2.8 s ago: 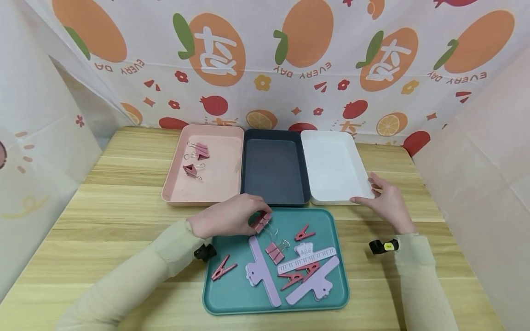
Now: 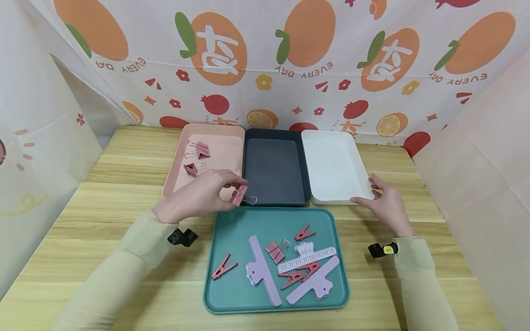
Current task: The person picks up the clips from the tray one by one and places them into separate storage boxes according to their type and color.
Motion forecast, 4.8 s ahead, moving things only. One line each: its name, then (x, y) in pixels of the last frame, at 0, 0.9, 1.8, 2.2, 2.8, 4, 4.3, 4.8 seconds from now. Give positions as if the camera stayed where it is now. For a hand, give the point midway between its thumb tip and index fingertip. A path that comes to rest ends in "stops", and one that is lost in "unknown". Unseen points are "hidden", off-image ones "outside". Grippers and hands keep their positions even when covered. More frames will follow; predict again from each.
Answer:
pink binder clip: (240, 195) (230, 181) (212, 173) (210, 175) (209, 180) stops
left hand: (227, 195) (217, 181) (198, 175) (195, 175) (197, 174) (228, 178) (234, 182) (246, 198)

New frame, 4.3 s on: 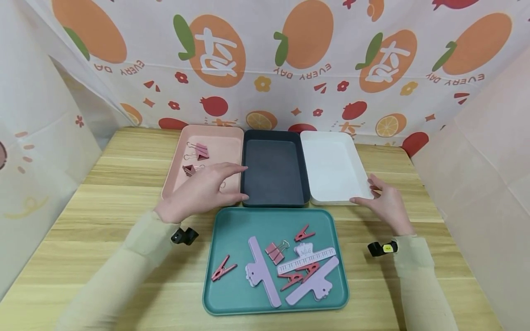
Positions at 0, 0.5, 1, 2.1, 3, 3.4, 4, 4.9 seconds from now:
pink binder clip: (275, 253) (275, 253) (275, 253) (275, 251) (274, 249) (268, 235) (268, 230) (265, 230)
left hand: (233, 184) (245, 200) (256, 216) (274, 249) (269, 251) (263, 236) (260, 236) (255, 231)

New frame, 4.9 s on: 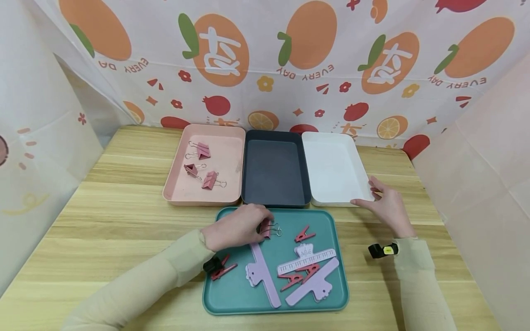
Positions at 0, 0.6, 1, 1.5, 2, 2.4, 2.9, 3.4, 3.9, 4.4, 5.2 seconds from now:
pink binder clip: (266, 229) (268, 222) (261, 205) (245, 183) (233, 172) (226, 167) (225, 160) (228, 170) stops
left hand: (256, 230) (258, 225) (249, 207) (233, 184) (219, 172) (213, 169) (210, 160) (213, 151) (218, 157) (225, 165) (231, 190)

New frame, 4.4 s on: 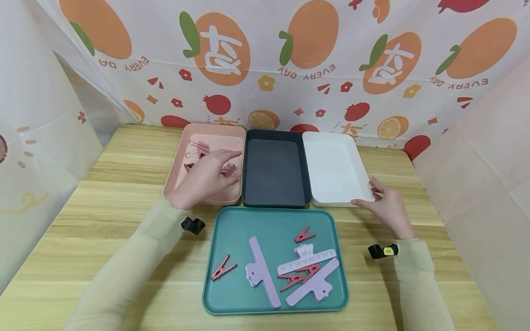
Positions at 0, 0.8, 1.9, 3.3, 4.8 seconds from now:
red clothespin: (223, 268) (223, 268) (223, 268) (224, 268) (234, 224)
left hand: (226, 165) (231, 190) (234, 214) (214, 269) (228, 230)

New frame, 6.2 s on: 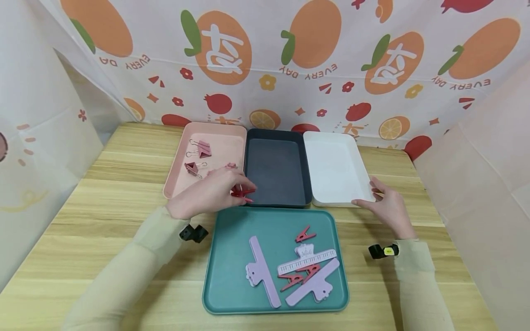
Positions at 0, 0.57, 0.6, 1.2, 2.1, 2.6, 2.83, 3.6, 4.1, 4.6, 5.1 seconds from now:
red clothespin: (241, 194) (251, 176) (253, 175) (265, 185) stops
left hand: (236, 198) (245, 179) (246, 178) (255, 175) (276, 188) (280, 198) (283, 204) (295, 228) (297, 234) (295, 238) (286, 236)

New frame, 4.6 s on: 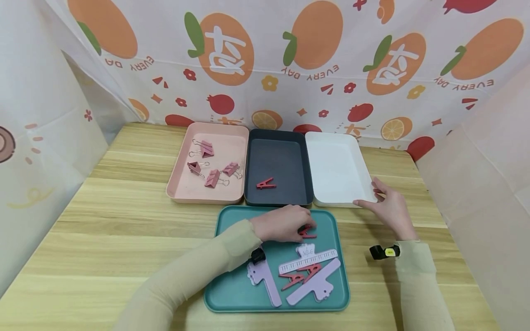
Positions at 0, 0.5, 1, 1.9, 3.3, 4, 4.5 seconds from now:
red clothespin: (306, 234) (300, 230) (296, 231) (293, 218) (282, 177) (281, 168) (282, 171)
left hand: (296, 238) (287, 235) (286, 237) (284, 221) (273, 180) (272, 169) (269, 165)

